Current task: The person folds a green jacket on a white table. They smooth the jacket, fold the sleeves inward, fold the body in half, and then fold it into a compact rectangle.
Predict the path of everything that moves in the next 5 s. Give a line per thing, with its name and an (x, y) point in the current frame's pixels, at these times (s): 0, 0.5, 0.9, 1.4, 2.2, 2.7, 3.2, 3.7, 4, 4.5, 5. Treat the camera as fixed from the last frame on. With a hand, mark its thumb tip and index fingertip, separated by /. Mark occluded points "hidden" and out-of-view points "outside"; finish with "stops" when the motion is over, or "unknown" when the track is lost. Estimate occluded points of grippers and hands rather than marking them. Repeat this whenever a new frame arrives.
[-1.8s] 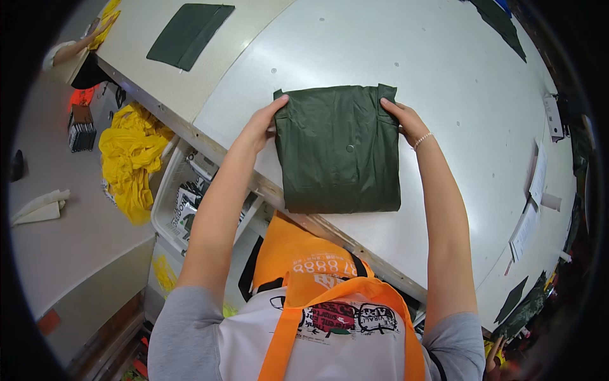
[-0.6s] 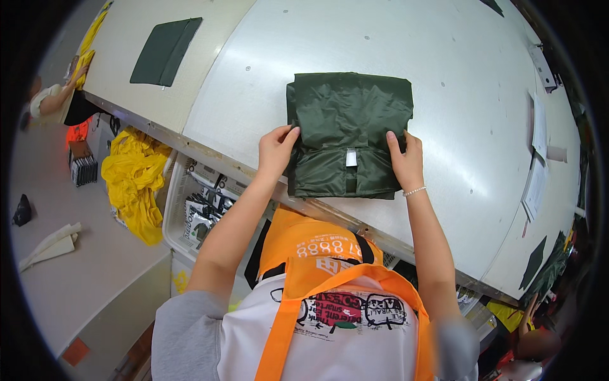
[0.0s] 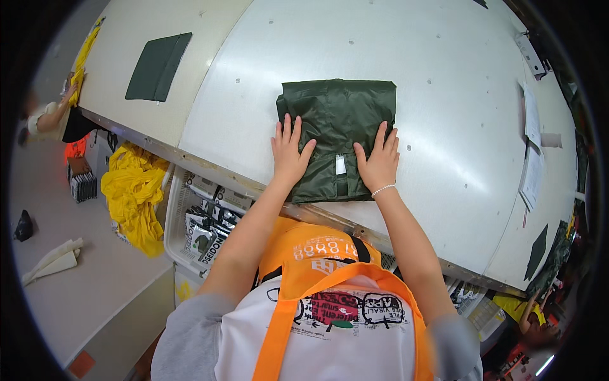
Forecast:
dark green jacket: (337, 141) (337, 141) (337, 141) (338, 157) (300, 104) (273, 96) (297, 85) (406, 202) (330, 195) (334, 159) (361, 185)
dark green zip pouch: (158, 68) (158, 68) (158, 68) (158, 68) (158, 68) (158, 68) (198, 65) (296, 106) (299, 100) (345, 101) (338, 120)
right hand: (355, 145)/(385, 124) (354, 96)/(354, 92) (389, 222)/(389, 217) (365, 159)/(399, 151) (294, 136)/(292, 108) (276, 120)/(277, 101) (302, 120)/(303, 84) (396, 215)/(410, 200) (341, 240)/(339, 200) (332, 177)/(343, 159) (352, 167)/(357, 145)

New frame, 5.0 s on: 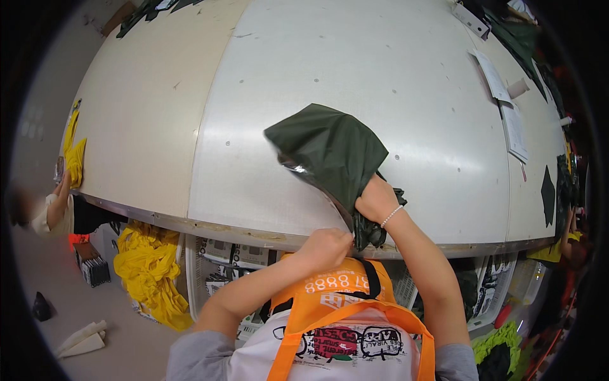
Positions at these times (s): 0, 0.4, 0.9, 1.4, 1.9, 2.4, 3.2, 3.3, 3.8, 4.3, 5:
dark green jacket: (366, 205) (363, 216) (371, 193) (355, 183) (353, 189) (353, 197) (374, 204) (369, 208) (365, 234) (377, 213) (392, 171)
dark green zip pouch: (328, 154) (307, 154) (392, 130) (366, 139) (365, 149) (368, 156) (376, 160) (374, 158) (375, 186) (375, 169) (387, 143)
left hand: (349, 247)/(345, 245) (360, 161)/(355, 152) (317, 193)/(321, 154) (349, 209)/(352, 197) (357, 214)/(357, 200) (350, 240)/(348, 245) (373, 200)/(360, 197) (378, 187)/(364, 178) (370, 241)/(372, 215) (368, 235)/(390, 219) (380, 184)/(406, 175)
right hand: (354, 192)/(352, 171) (341, 203)/(345, 193) (389, 160)/(394, 146) (362, 144)/(374, 157) (360, 152)/(362, 154) (365, 165)/(364, 152) (381, 181)/(386, 178) (374, 182)/(386, 172) (373, 224)/(381, 225) (380, 238)/(379, 232) (393, 188)/(391, 183)

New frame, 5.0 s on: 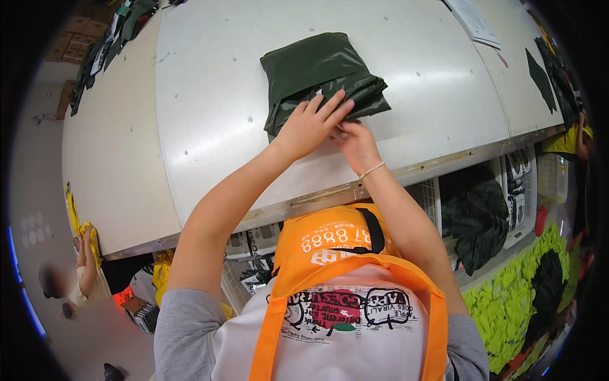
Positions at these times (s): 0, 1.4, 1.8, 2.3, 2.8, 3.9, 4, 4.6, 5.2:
dark green jacket: (331, 105) (367, 95) (367, 91) (375, 130) (359, 111) (387, 134) (380, 130) (339, 101) (340, 103)
dark green zip pouch: (322, 81) (334, 92) (339, 92) (337, 108) (340, 106) (353, 125) (349, 124) (305, 116) (304, 118)
left hand: (327, 123)/(348, 102) (342, 110)/(351, 91) (338, 101)/(352, 79) (358, 136)/(370, 131) (371, 127)/(386, 111) (370, 186)/(374, 172) (368, 181)/(371, 167) (349, 147)/(358, 125) (352, 154)/(355, 143)
right hand: (345, 121)/(341, 117) (371, 137)/(370, 133) (390, 136)/(387, 131) (383, 163)/(382, 157) (334, 174)/(336, 175) (386, 195)/(384, 193) (384, 192)/(382, 190) (356, 142)/(365, 132) (364, 143)/(364, 141)

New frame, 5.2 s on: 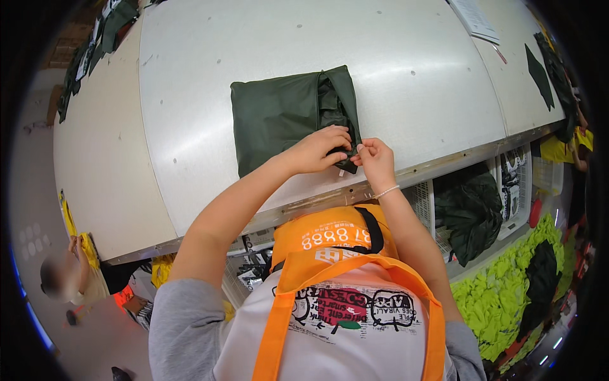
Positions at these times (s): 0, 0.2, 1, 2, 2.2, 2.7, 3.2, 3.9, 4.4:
dark green zip pouch: (293, 122) (293, 121) (302, 123) (313, 132) stops
left hand: (343, 159)/(346, 148) (343, 152)/(345, 138) (349, 130)/(344, 92) (313, 79)/(309, 75) (313, 76)/(311, 79) stops
right hand: (356, 146)/(356, 144) (350, 148)/(353, 146) (358, 120)/(361, 104) (323, 72)/(322, 71) (321, 71)/(324, 72) (320, 73)/(322, 73) (318, 69)/(321, 72) (317, 66)/(319, 70) (319, 74)/(321, 73)

